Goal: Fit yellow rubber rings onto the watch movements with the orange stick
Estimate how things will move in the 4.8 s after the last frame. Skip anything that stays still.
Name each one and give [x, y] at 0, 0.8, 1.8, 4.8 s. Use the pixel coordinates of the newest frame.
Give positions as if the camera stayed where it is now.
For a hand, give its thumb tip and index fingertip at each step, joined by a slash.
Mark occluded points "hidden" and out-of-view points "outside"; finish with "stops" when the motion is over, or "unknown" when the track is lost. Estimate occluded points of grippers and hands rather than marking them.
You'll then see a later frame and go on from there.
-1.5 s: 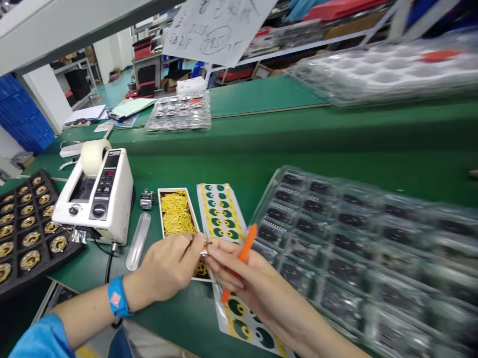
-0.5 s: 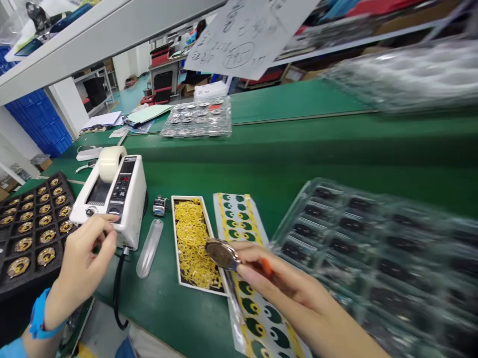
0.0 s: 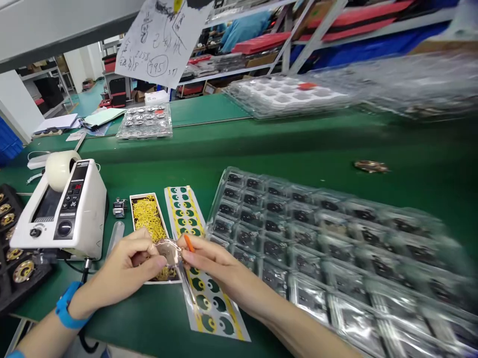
orange stick: [189, 244] [189, 251] [186, 254] [223, 232]
rose-gold watch case: [169, 253] [167, 258] [158, 263] [168, 173]
left hand: [167, 255]/[151, 273] [165, 259]/[151, 277] [175, 268]/[183, 256] unknown
right hand: [179, 247]/[179, 263] [178, 254]/[182, 272] [172, 261]/[165, 271] [216, 221]/[204, 242]

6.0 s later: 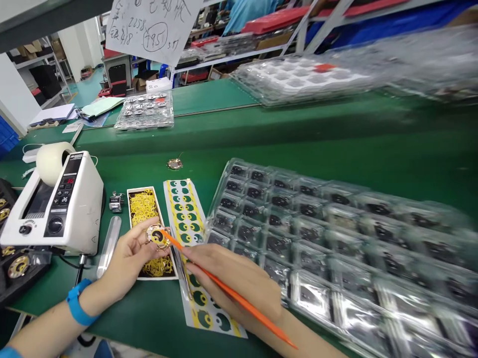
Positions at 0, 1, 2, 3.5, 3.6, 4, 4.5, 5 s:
orange stick: [228, 289] [254, 288] [180, 257] [401, 219] [395, 229] [262, 227] [193, 252] [206, 240]
rose-gold watch case: [158, 237] [154, 250] [160, 261] [141, 230] [144, 231] [157, 245] [153, 237] [167, 244]
left hand: [164, 241]/[164, 217] [174, 256]/[167, 241] [161, 264]/[174, 241] [145, 241]/[141, 221] [146, 241]/[144, 221] [170, 256]/[169, 241] [171, 255]/[165, 258] [173, 258]/[174, 228]
right hand: [189, 263]/[176, 257] [218, 262]/[190, 247] [176, 247]/[170, 253] [399, 205]/[400, 227] [394, 215]/[398, 239] [265, 226]/[244, 228] [168, 247]/[162, 253] [178, 241]/[178, 252]

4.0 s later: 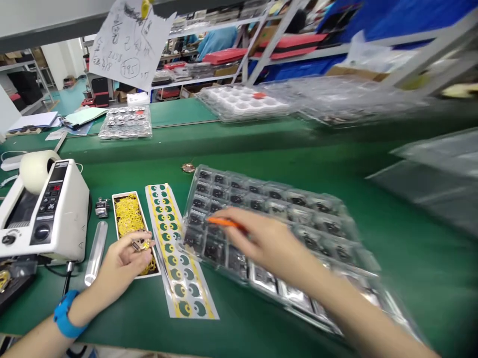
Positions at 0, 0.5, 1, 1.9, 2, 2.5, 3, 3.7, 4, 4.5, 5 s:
orange stick: [224, 222] [172, 247] [182, 236] [171, 240] [170, 240] [162, 240] [180, 293] [165, 266] [166, 265] [165, 267] [171, 272]
left hand: [153, 253]/[152, 240] [154, 252]/[149, 256] [156, 255]/[156, 228] [160, 258]/[158, 233] [160, 256]/[158, 234] [153, 245]/[151, 241] [146, 248]/[135, 250] [151, 250]/[152, 240] [146, 252]/[154, 241] [151, 245]/[138, 246] [148, 256]/[141, 252]
right hand: [226, 221]/[211, 224] [151, 245]/[146, 252] [160, 239]/[160, 249] [158, 240]/[161, 251] [158, 240]/[160, 250] [152, 241]/[156, 251] [160, 265]/[152, 265] [156, 251]/[147, 249] [154, 250]/[149, 249] [154, 249]/[152, 246] [152, 253]/[153, 266]

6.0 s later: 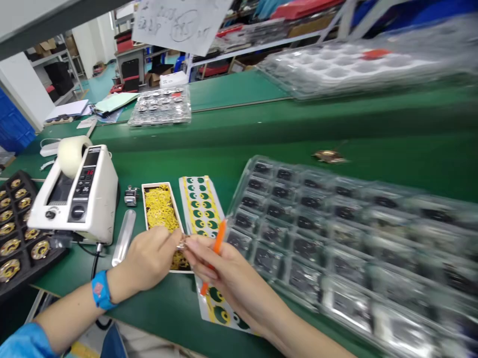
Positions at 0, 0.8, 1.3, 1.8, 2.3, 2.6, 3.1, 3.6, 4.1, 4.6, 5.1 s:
orange stick: [215, 254] [221, 250] [225, 248] [215, 241] [212, 239] [218, 238] [219, 243] [207, 245] [169, 158] [151, 159] [157, 191]
rose-gold watch case: [181, 244] [185, 249] [188, 254] [193, 245] [188, 244] [189, 241] [187, 254] [174, 268] [162, 166] [129, 159] [144, 156]
left hand: [176, 244]/[186, 234] [52, 244]/[57, 262] [132, 235]/[127, 257] [184, 241]/[170, 260] [182, 241]/[169, 258] [166, 226]/[158, 238] [196, 259]/[204, 244] [211, 291]/[205, 258] [167, 242]/[175, 236] [38, 294]/[50, 282] [67, 283]/[79, 280]

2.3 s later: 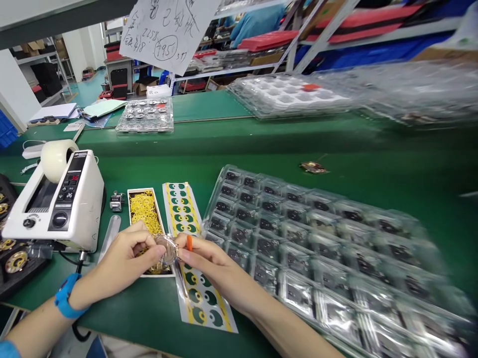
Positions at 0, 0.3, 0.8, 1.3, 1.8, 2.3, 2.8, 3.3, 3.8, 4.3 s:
orange stick: [189, 243] [193, 242] [194, 246] [185, 249] [152, 165] [136, 166] [141, 196] [114, 203] [208, 333] outside
rose-gold watch case: [167, 250] [167, 246] [165, 258] [155, 270] [148, 172] [118, 165] [160, 163] stops
metal tally counter: [116, 202] [116, 202] [116, 202] [116, 202] [116, 202] [116, 202] [116, 202] [116, 211] [163, 305] [185, 327]
left hand: [163, 245]/[151, 263] [148, 231]/[141, 243] [174, 262]/[182, 248] [188, 293]/[182, 262] [148, 247]/[156, 241] [10, 312]/[25, 298] [45, 297]/[58, 292] [107, 281]/[112, 268] [171, 336]/[157, 284] outside/[179, 301]
right hand: [176, 247]/[180, 265] [179, 246]/[181, 264] [180, 252]/[182, 267] [169, 261]/[157, 266] [148, 168]/[150, 177] [124, 170]/[127, 170] [134, 200]/[132, 194] [116, 220]/[112, 208] [177, 331]/[172, 297] [211, 349]/[201, 340]

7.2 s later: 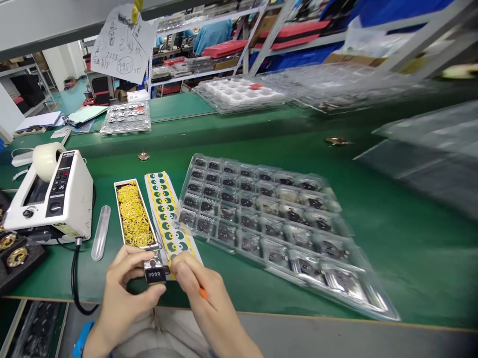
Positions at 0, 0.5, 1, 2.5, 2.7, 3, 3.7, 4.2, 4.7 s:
orange stick: [203, 293] [131, 260] [117, 189] [196, 206] [191, 197] [213, 206] [184, 241] [189, 232] [169, 246]
rose-gold watch case: hidden hidden hidden hidden outside [139, 206] [141, 210] [144, 212] [143, 215]
metal tally counter: [155, 271] [120, 244] [111, 195] [107, 194] stops
left hand: [161, 284]/[158, 258] [110, 262]/[91, 229] [35, 309]/[33, 288] unknown
right hand: [175, 260]/[178, 285] [117, 245]/[111, 232] [107, 201]/[106, 191] [174, 192]/[164, 209] [180, 183]/[162, 201] [181, 195]/[171, 206] [163, 230]/[149, 232] [165, 222]/[153, 215] [160, 232]/[144, 227]

